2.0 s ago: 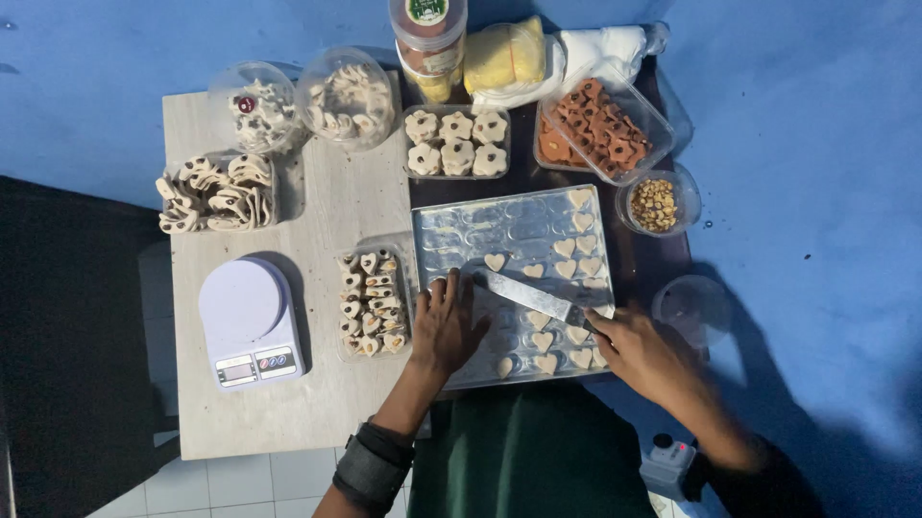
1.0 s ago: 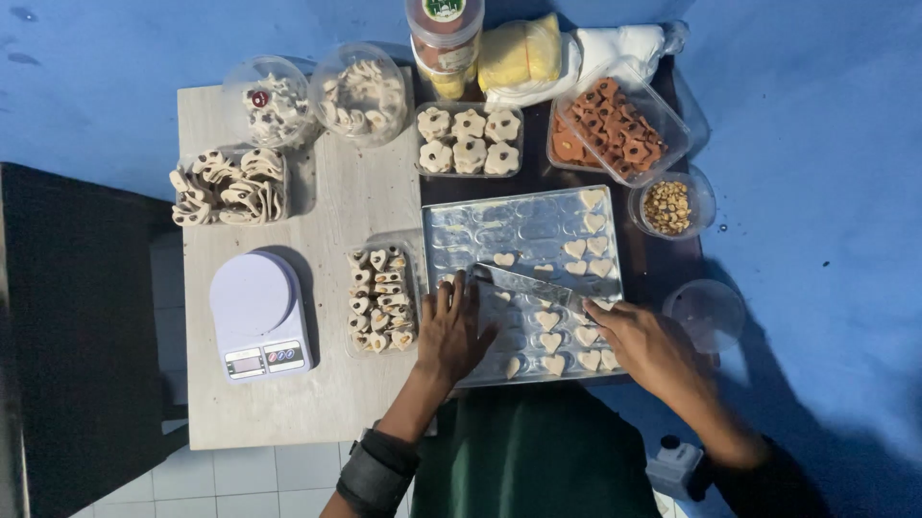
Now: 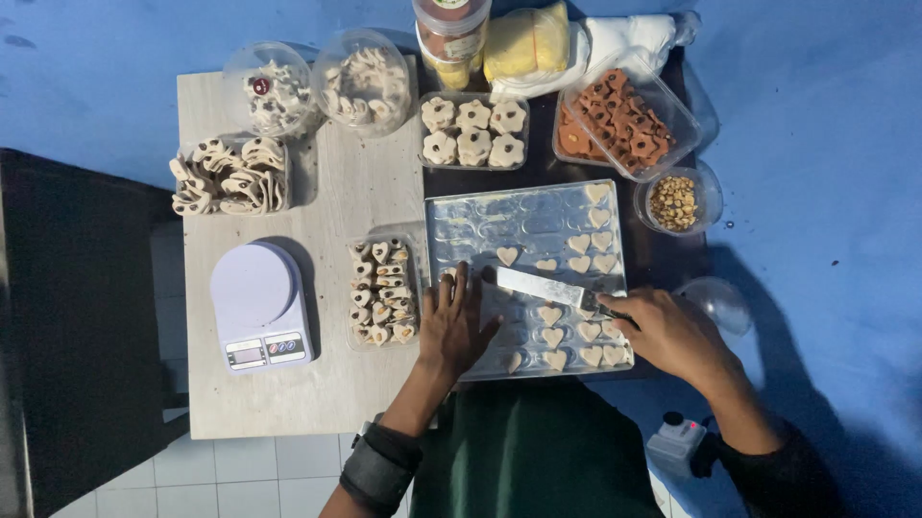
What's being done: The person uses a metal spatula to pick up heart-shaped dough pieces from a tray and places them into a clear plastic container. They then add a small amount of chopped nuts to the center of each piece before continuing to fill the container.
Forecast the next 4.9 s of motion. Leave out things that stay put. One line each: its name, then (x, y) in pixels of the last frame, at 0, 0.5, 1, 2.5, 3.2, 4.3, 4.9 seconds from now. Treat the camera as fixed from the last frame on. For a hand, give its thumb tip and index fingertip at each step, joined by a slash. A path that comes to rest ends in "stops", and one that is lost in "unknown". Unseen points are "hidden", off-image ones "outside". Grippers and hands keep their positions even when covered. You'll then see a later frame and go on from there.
metal spatula with black handle: (565, 294) (570, 298) (564, 295) (604, 282) (612, 290) (591, 293) (593, 296)
left hand: (500, 318)/(474, 270) (499, 315)/(473, 269) (492, 319)/(481, 271) (526, 308)/(515, 257) (528, 314)/(517, 259) (511, 303)/(507, 255) (510, 301)/(510, 255)
right hand: (615, 324)/(604, 296) (615, 329)/(605, 300) (609, 326)/(598, 299) (649, 326)/(639, 292) (650, 328)/(641, 295) (640, 337)/(628, 308) (639, 341)/(629, 309)

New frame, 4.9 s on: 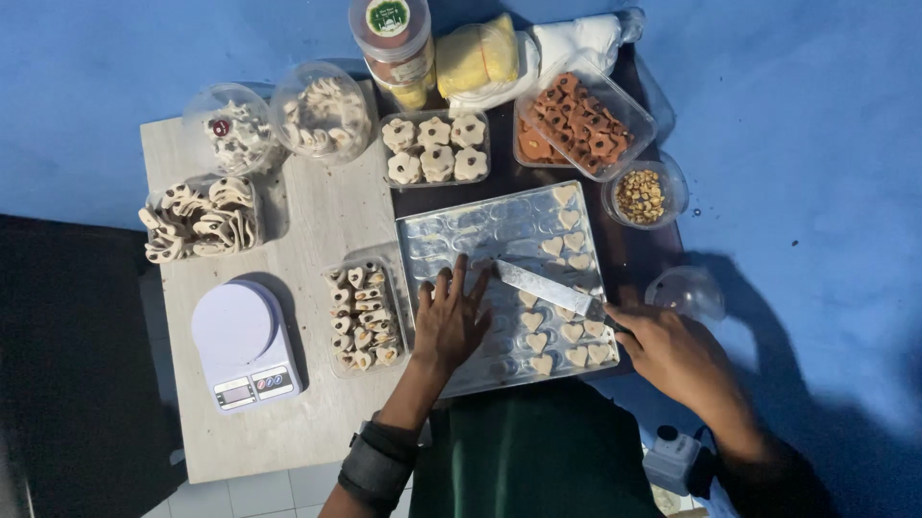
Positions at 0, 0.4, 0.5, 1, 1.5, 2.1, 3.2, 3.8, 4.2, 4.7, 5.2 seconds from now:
metal spatula with black handle: (568, 298) (569, 297) (569, 297) (565, 294) (551, 292) (538, 295) (464, 355) (452, 358) (472, 337) (610, 293) (704, 270)
left hand: (489, 311)/(483, 266) (492, 311)/(479, 263) (491, 309)/(480, 263) (488, 306)/(467, 261) (481, 315)/(455, 268) (477, 317)/(456, 275) (381, 389)/(378, 343) (380, 383)/(379, 343) (390, 375)/(380, 341) (506, 347)/(507, 313) (623, 271)/(630, 225)
right hand: (617, 337)/(604, 307) (621, 338)/(607, 306) (618, 338)/(606, 308) (615, 331)/(602, 303) (605, 325)/(590, 300) (585, 325)/(572, 296) (511, 385)/(495, 346) (509, 408)/(494, 363) (534, 393)/(527, 346) (650, 359)/(658, 321) (711, 347)/(732, 318)

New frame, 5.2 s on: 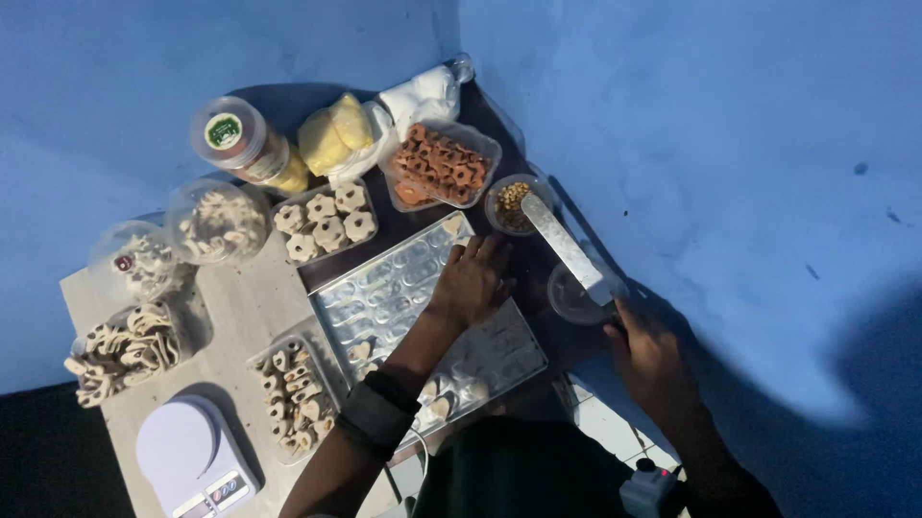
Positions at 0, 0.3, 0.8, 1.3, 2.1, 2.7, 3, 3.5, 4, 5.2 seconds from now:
metal spatula with black handle: (579, 263) (585, 258) (583, 261) (476, 295) (431, 350) (431, 360) (429, 363) (418, 363) (404, 350) (402, 337)
heart-shaped dough piece: (360, 351) (360, 351) (360, 351) hidden hidden hidden hidden hidden (329, 341) hidden
left hand: (512, 285)/(505, 244) (538, 259)/(536, 214) (541, 251)/(535, 214) (412, 324)/(391, 287) (381, 387)/(348, 361) (381, 382)/(347, 352) (376, 375)/(350, 345) (379, 379)/(341, 350) (365, 369)/(330, 348) (342, 344)/(320, 320)
right hand: (607, 330)/(618, 298) (610, 324)/(620, 290) (609, 324)/(622, 293) (523, 344)/(517, 304) (478, 381)/(469, 346) (473, 386)/(466, 353) (471, 385)/(464, 357) (462, 382)/(457, 355) (448, 373)/(440, 347) (444, 355)/(436, 330)

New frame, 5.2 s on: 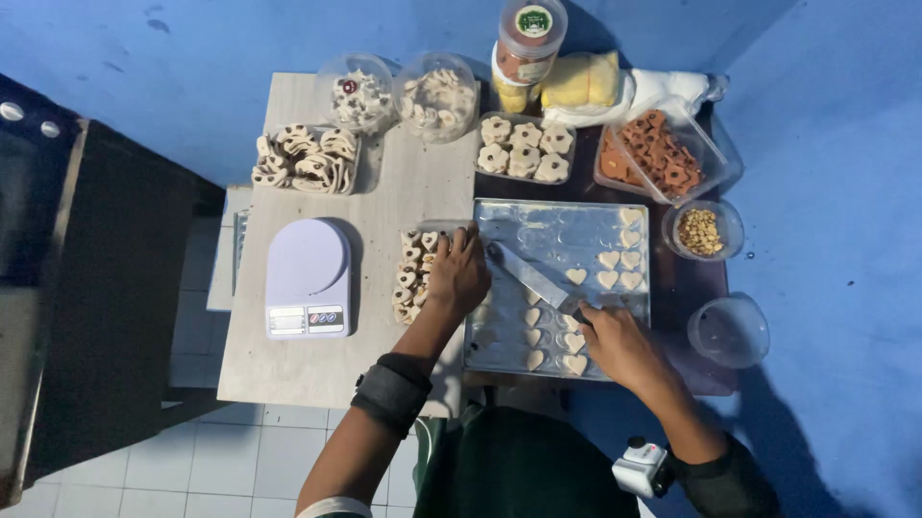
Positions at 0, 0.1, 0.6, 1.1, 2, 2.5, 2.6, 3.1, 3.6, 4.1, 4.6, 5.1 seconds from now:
metal spatula with black handle: (547, 289) (543, 286) (547, 295) (533, 313) (520, 306) (543, 304) (559, 303) (697, 311) (751, 313) (756, 311) (749, 305) (658, 310)
left hand: (483, 264)/(474, 233) (482, 263)/(473, 231) (488, 268)/(485, 245) (451, 272)/(441, 251) (429, 278)/(429, 261) (462, 276)/(462, 253) (487, 278)/(487, 255) (631, 298)/(635, 275) (693, 275)/(697, 245) (711, 277)/(720, 254) (724, 262)/(726, 232) (583, 303)/(587, 275)
right hand: (582, 325)/(582, 301) (577, 325)/(577, 300) (579, 332)/(577, 304) (580, 349)/(573, 318) (564, 349)/(560, 319) (581, 350)/(580, 319) (595, 351)/(596, 320) (713, 372)/(728, 346) (752, 377)/(767, 356) (754, 374)/(778, 349) (753, 371)/(772, 348) (683, 362)/(690, 333)

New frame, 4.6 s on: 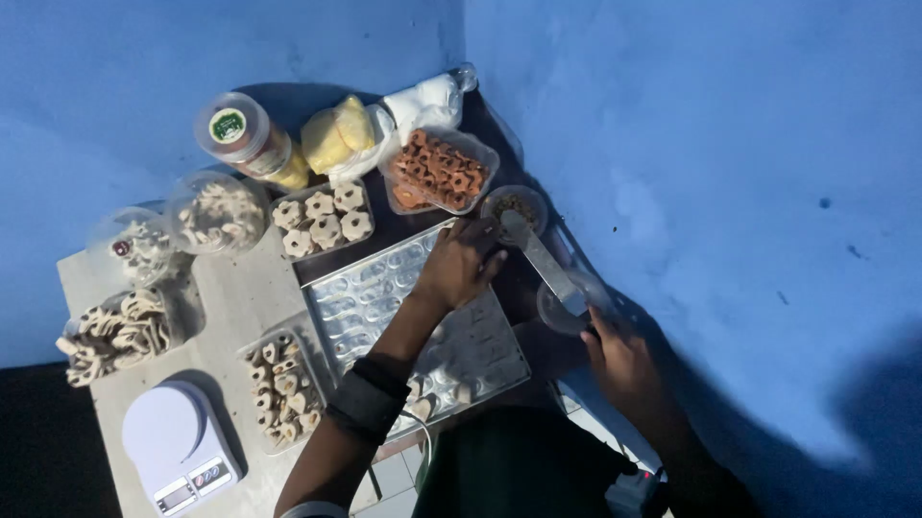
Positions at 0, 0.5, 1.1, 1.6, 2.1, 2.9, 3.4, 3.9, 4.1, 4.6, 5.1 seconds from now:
metal spatula with black handle: (556, 278) (474, 327) (488, 345) (491, 348) (490, 355) (497, 357) (492, 351) (492, 350) (492, 350) (490, 352) (486, 356)
left hand: (503, 257)/(497, 228) (414, 351)/(410, 321) (426, 368)/(414, 321) (421, 373)/(409, 320) (425, 345)/(410, 305) (417, 349)/(404, 314) (418, 352)/(404, 314) (413, 356)/(405, 322) (413, 355)/(405, 321) (425, 366)/(412, 328) (429, 374)/(425, 330)
right hand: (584, 338)/(592, 308) (511, 366)/(510, 334) (523, 390)/(525, 356) (523, 396)/(526, 363) (521, 402)/(526, 369) (529, 403)/(531, 370) (526, 399)/(528, 362) (529, 400)/(532, 369) (530, 398)/(533, 367) (523, 396)/(524, 360) (521, 401)/(520, 366)

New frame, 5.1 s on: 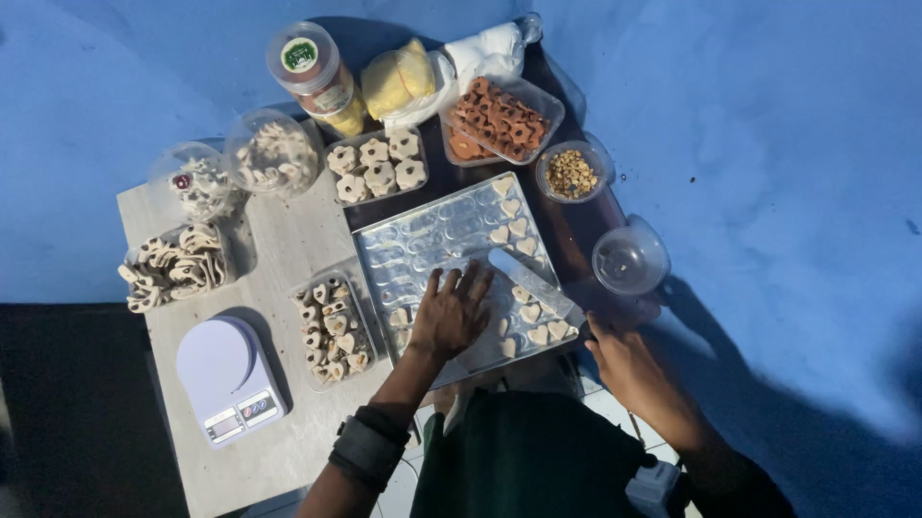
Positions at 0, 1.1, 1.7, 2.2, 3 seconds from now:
metal spatula with black handle: (550, 296) (544, 289) (499, 296) (397, 299) (363, 306)
heart-shaped dough piece: hidden (469, 265) (389, 286) (315, 305) hidden
left hand: (488, 313)/(486, 269) (475, 305)/(456, 262) (443, 321)/(418, 279) (322, 370)/(307, 339) (333, 347)/(312, 311)
right hand: (584, 342)/(585, 308) (594, 324)/(587, 297) (536, 318)/(528, 293) (440, 312)/(431, 286) (405, 314)/(394, 291)

